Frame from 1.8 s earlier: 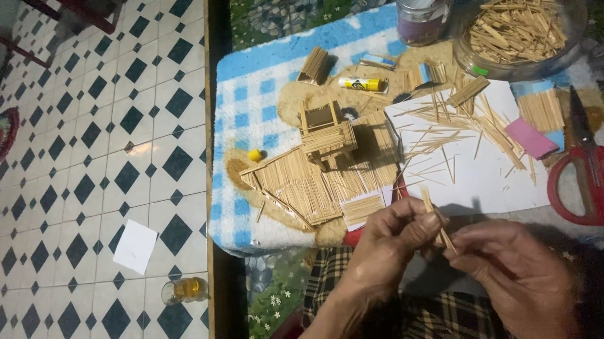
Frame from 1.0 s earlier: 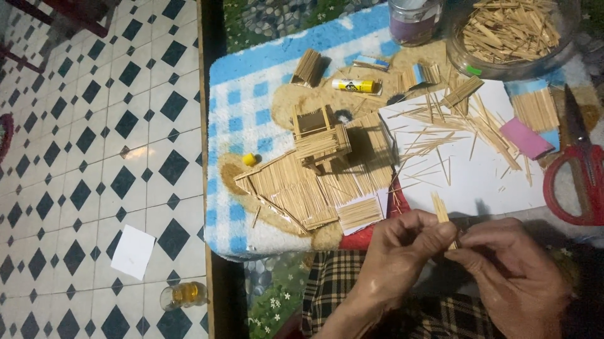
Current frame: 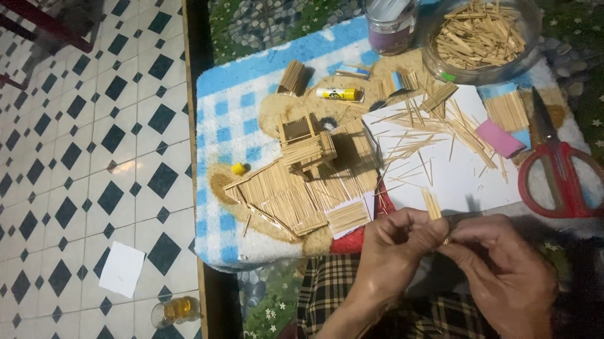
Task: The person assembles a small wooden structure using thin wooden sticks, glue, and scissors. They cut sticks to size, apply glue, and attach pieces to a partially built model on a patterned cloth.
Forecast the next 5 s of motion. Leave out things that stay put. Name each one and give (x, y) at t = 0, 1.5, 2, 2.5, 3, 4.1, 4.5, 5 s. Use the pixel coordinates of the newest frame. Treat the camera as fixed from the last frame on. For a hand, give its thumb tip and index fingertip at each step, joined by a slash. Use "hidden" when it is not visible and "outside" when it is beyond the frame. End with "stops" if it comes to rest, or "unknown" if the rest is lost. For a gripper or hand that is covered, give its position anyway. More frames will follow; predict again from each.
red-handled scissors: (553, 155) outside (569, 264) (574, 259) (559, 257) (572, 263) (531, 257) outside
small bundle of thin wooden sticks: (435, 213) (459, 220) (493, 219) (521, 239) (524, 239) (514, 231) (484, 228) (438, 224)
left hand: (440, 222)/(440, 226) (461, 237)/(467, 235) (495, 237)/(505, 226) (513, 254)/(522, 250) (520, 252)/(533, 246) (464, 245)/(521, 237) (423, 243)/(481, 227) (432, 238)/(437, 241)
right hand: (446, 244)/(453, 239) outside/(590, 210) (555, 276)/(550, 265) (566, 250)/(540, 278) (518, 319)/(532, 268) (525, 284)/(524, 279) (495, 292)/(522, 276) (577, 186)/(560, 194)

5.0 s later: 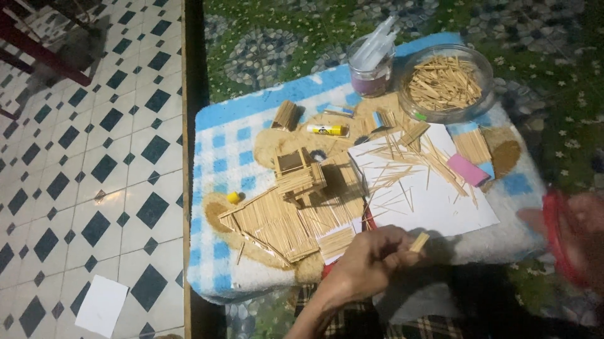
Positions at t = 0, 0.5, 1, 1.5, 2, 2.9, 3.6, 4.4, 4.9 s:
red-handled scissors: (557, 217) (531, 187) (528, 185) (535, 179) stops
left hand: (413, 257)/(417, 259) (382, 240)/(382, 211) (395, 226)/(409, 201) (391, 227)/(414, 202) (382, 218)/(407, 204) (380, 169)/(382, 166) (382, 192)/(391, 177) (400, 161)/(411, 151) (405, 163)/(410, 152)
right hand: (536, 209)/(524, 217) (554, 180)/(556, 177) (502, 190)/(526, 202) (506, 189)/(529, 209) (507, 190)/(537, 200) (507, 189)/(534, 200) (507, 190)/(530, 201) (511, 188)/(533, 201) (530, 188)/(541, 202)

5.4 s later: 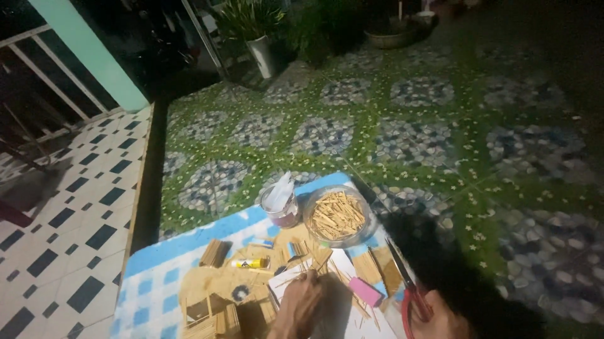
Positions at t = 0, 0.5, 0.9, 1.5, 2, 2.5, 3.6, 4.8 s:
red-handled scissors: (412, 290) (411, 296) (396, 300) (394, 307) outside stops
small bundle of thin wooden sticks: hidden hidden (281, 290) outside outside outside outside outside
left hand: (317, 290)/(313, 288) (304, 285)/(310, 275) (280, 284)/(283, 292) outside outside outside outside outside
right hand: (399, 304)/(421, 318) (410, 308)/(426, 314) (396, 308)/(407, 308) (393, 317)/(415, 314) outside outside outside outside

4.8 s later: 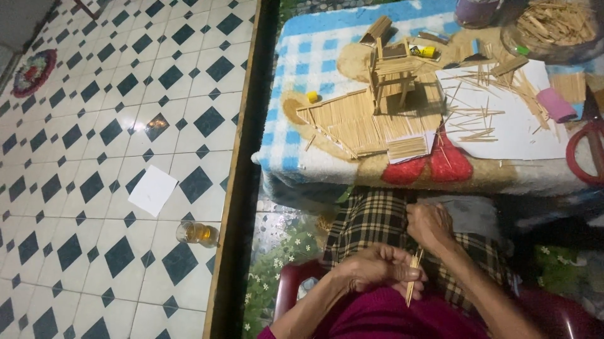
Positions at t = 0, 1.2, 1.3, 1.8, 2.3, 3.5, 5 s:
small bundle of thin wooden sticks: (413, 275) (414, 277) (414, 277) (415, 278) (412, 279) (396, 242) (449, 205)
left hand: (418, 276)/(420, 278) (419, 278)/(424, 279) (419, 278)/(425, 279) (419, 278)/(425, 280) (417, 282)/(423, 281) (400, 238)/(398, 241) (456, 218)/(457, 212)
right hand: (416, 220)/(414, 227) (409, 211)/(413, 212) (410, 211)/(412, 213) (414, 212)/(418, 208) (421, 213)/(422, 220) (412, 243)/(408, 259) unknown

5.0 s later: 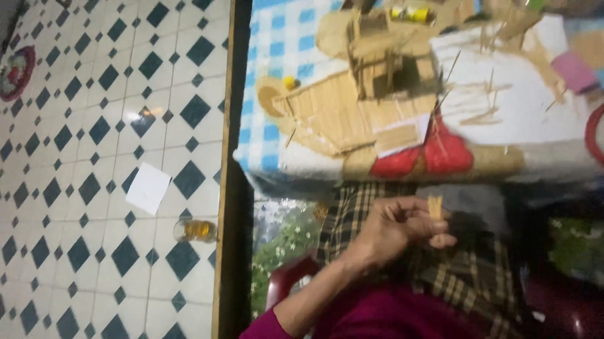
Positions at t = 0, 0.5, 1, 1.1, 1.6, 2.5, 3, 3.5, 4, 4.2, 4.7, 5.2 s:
small bundle of thin wooden sticks: (435, 211) (490, 176) (511, 144) (514, 139) (528, 117) (510, 142) (482, 137) (478, 137) (470, 143) (429, 145) (424, 152) (424, 152)
left hand: (443, 226)/(444, 218) (489, 185)/(493, 137) (508, 142)/(521, 79) (517, 122)/(526, 61) (465, 92)/(464, 50) (495, 155)/(515, 120) (484, 149)/(490, 135) (487, 144)/(484, 138) (484, 148)/(487, 143) (447, 156)/(448, 155) (439, 162)/(440, 161) (440, 161)/(441, 161)

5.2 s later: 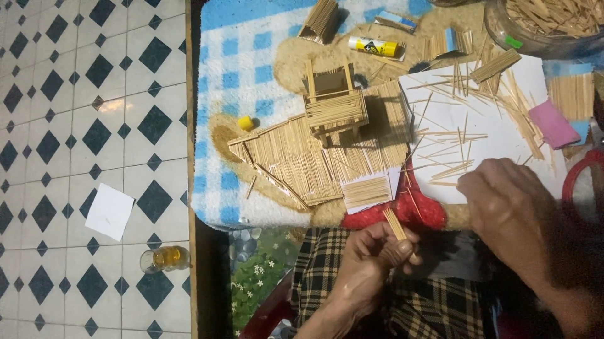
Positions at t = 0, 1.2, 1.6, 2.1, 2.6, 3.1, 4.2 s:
small bundle of thin wooden sticks: (396, 229) (412, 230) (414, 269) (409, 326) outside outside (474, 329)
single thin wooden stick: (447, 184) (431, 236) hidden hidden hidden hidden hidden
left hand: (413, 243)/(415, 241) (428, 248)/(428, 253) (431, 298)/(426, 297) outside outside outside outside
right hand: (480, 197)/(472, 200) (439, 250)/(440, 251) (432, 284)/(432, 290) outside outside outside (468, 331)/(457, 298)

